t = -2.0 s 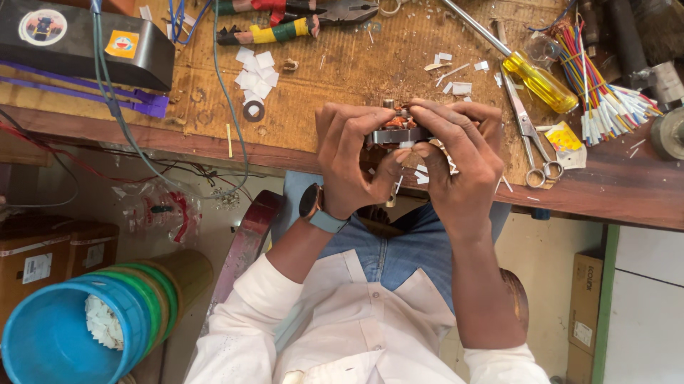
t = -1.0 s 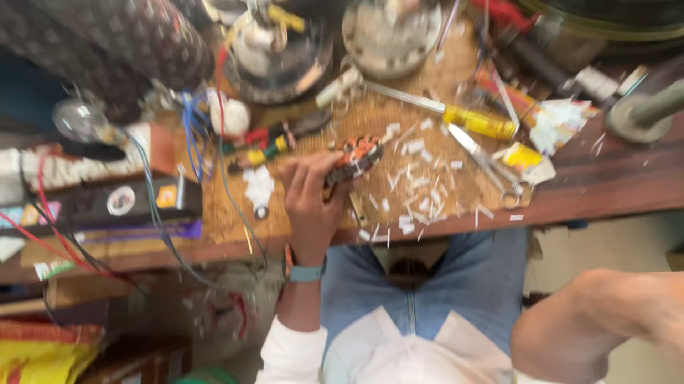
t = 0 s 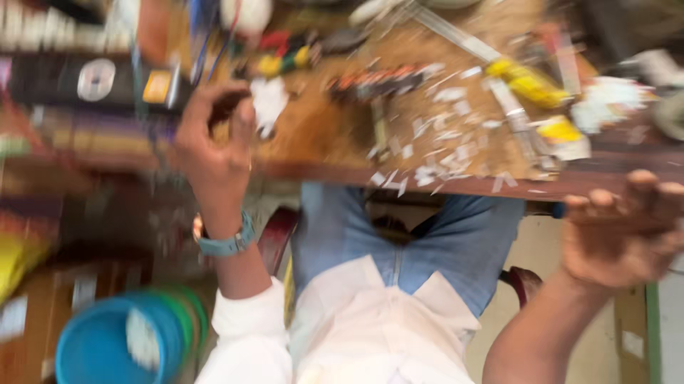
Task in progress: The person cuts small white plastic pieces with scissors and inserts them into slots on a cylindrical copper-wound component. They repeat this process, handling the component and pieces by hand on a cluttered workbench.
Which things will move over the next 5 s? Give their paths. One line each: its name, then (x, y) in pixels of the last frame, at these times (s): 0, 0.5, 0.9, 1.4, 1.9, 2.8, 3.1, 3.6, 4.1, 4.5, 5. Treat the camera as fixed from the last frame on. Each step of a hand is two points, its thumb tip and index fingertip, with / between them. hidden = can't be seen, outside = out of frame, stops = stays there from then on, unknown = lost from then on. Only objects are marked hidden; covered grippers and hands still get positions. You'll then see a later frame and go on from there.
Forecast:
steel scissors: (518, 123) (518, 123) (518, 123) (518, 123) (523, 131) (547, 211) (494, 217) (457, 218) (445, 211) (438, 209) (521, 158)
small white plastic piece: hidden hidden hidden (322, 176) (332, 188) (439, 184) (460, 174) (448, 175) (435, 171) (425, 166) (415, 224)
left hand: (248, 103)/(239, 91) (277, 108)/(269, 98) (287, 125)/(288, 109) (321, 193)/(316, 175) (332, 183)/(338, 172) (424, 183)/(438, 169) (455, 167)/(460, 161) (443, 168)/(445, 166) (431, 162)/(433, 164) (423, 158)/(427, 158) (407, 223)/(414, 215)
right hand: outside/(659, 193) (609, 206)/(586, 198) (598, 210)/(573, 202) (569, 179)/(576, 163) (541, 180)/(562, 144) (531, 233)/(546, 183) (462, 286)/(453, 234) (444, 297)/(426, 248) (440, 292)/(421, 247) (437, 281)/(422, 251) (537, 203)/(547, 168)

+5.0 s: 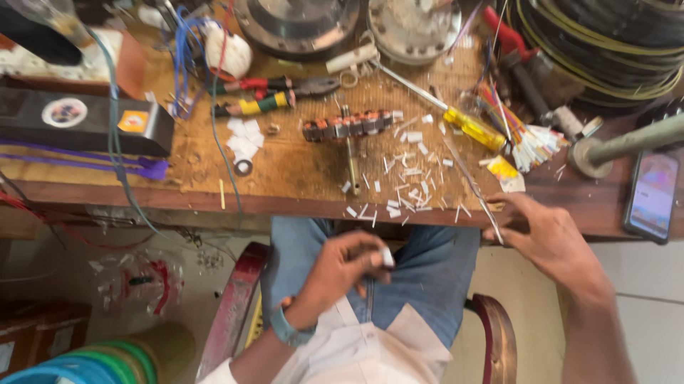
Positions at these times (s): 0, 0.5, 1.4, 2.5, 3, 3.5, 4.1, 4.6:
steel scissors: (476, 194) (465, 159) stops
small white plastic piece: (387, 257) (388, 232) (385, 236) (375, 220) (390, 229) (377, 252) (379, 246) (390, 245)
left hand: (380, 256)/(386, 248) (379, 231)/(382, 230) (376, 239)/(377, 235) (370, 227)/(367, 218) (385, 240)/(381, 229) (377, 256)/(367, 250) (369, 248)/(371, 238) (379, 250)/(380, 238)
right hand: (492, 233)/(497, 203) (397, 241)/(389, 210) (396, 249)/(395, 232) (380, 225)/(383, 214) (395, 220)/(392, 220) unknown

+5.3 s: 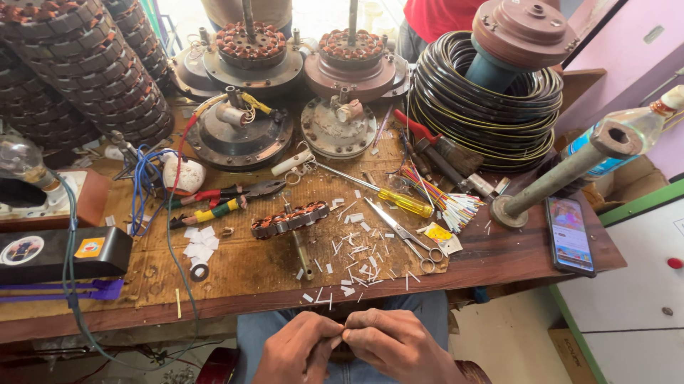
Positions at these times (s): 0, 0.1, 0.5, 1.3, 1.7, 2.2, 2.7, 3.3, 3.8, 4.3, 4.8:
small white plastic piece: (343, 334) (339, 335) (343, 346) (337, 319) (332, 308) (330, 306) (332, 306) (347, 353) (340, 346) (350, 311) (359, 279)
left hand: (329, 339)/(335, 328) (328, 342)/(332, 330) (337, 352)/(336, 342) (333, 329)/(328, 319) (330, 323)/(326, 313) (329, 317)/(320, 309) (324, 313)/(322, 300) (341, 362)/(343, 341) (337, 359)/(331, 351) (322, 329)/(311, 272) (312, 257)/(293, 193)
right hand: (345, 346)/(352, 333) (345, 346)/(348, 332) (361, 370)/(354, 346) (344, 326)/(345, 314) (339, 316)/(341, 305) (334, 308)/(334, 299) (334, 309)/(340, 304) (358, 343)/(356, 340) (347, 344)/(348, 341) (417, 294)/(411, 288) (375, 258)/(374, 253)

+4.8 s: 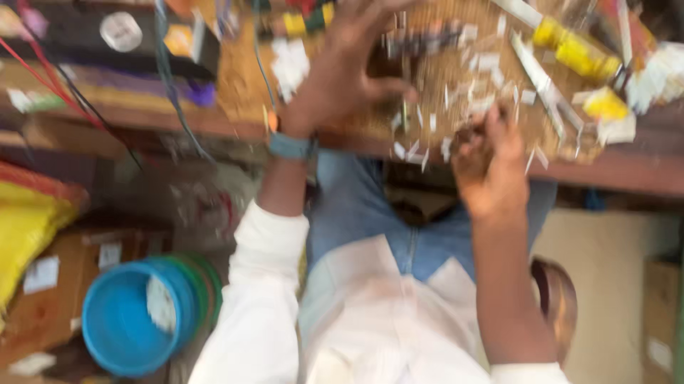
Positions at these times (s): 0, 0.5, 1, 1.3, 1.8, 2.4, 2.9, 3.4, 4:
copper-wound stator with shaft: (419, 43) (411, 39) (404, 40) (405, 33) (413, 33) (411, 36) (416, 37) (422, 39) (424, 46)
small white plastic piece: (471, 136) (495, 100) (450, 80) (425, 69) (447, 39) (435, 31) (444, 37) (443, 33) (447, 52)
left hand: (417, 96)/outside (415, 60)/outside (415, 70)/outside (420, 57)/outside (420, 50)/(429, 3) (426, 55)/(432, 9) (434, 59)/(444, 13) (441, 60)/(448, 18) (442, 68)/(455, 27)
right hand: (499, 116)/(498, 110) (494, 107)/(510, 95) (430, 80)/(428, 74) (429, 65)/(437, 62) (452, 39)/(459, 37) (448, 31)/(452, 23) (459, 41)/(458, 25) (456, 44)/(455, 31) (456, 56)/(461, 51)

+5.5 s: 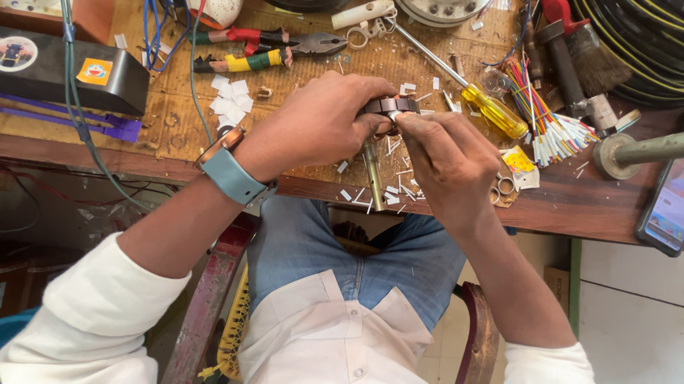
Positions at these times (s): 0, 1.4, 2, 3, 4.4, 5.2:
copper-wound stator with shaft: (387, 109) (392, 96) (389, 105) (377, 106) (365, 151) (360, 167)
small white plastic piece: (394, 115) (399, 98) (396, 108) (382, 108) (370, 165) hidden
left hand: (385, 124)/(393, 94) (391, 111)/(383, 98) (386, 120)/(393, 95) (377, 117)/(385, 91) (373, 165)/(351, 135) (374, 180)/(352, 150)
right hand: (405, 126)/(405, 114) (415, 108)/(402, 94) (408, 113)/(402, 108) (399, 117)/(394, 105) (367, 163)/(380, 125) (376, 171)/(378, 138)

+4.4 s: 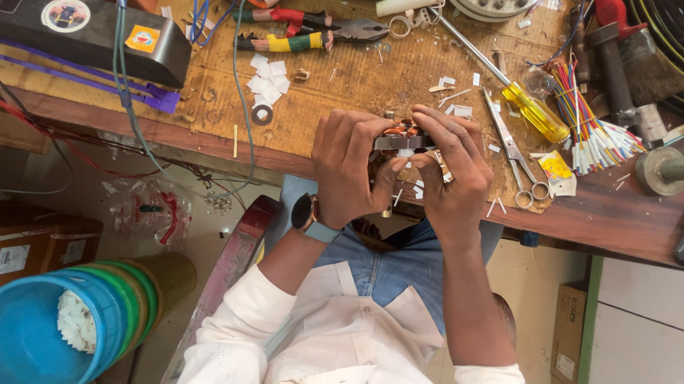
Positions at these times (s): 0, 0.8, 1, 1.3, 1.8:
copper-wound stator with shaft: (402, 139) (394, 155) (396, 154) (413, 136) (422, 118)
left hand: (409, 154)/(389, 121) (407, 170)/(387, 137) (408, 170)/(388, 141) (416, 150)/(400, 122) (417, 136)/(418, 101)
right hand: (403, 151)/(420, 113) (411, 161)/(415, 127) (417, 163)/(417, 131) (426, 142)/(428, 117) (443, 116)/(443, 93)

